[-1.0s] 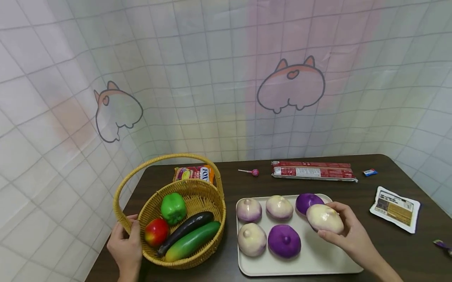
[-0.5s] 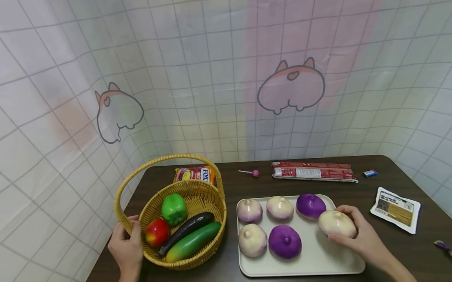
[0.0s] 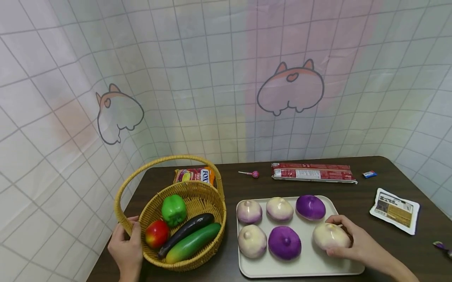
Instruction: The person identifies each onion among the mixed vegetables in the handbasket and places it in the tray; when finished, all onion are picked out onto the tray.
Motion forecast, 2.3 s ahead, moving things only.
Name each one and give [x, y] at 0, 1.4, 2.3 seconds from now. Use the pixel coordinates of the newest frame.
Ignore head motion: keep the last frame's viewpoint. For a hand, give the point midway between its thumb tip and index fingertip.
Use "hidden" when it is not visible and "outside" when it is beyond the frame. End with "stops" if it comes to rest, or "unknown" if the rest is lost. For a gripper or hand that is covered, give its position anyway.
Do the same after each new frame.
white onion with purple tinge: [331, 237] [322, 237] [322, 238]
right hand: [322, 231] [319, 229] [339, 210]

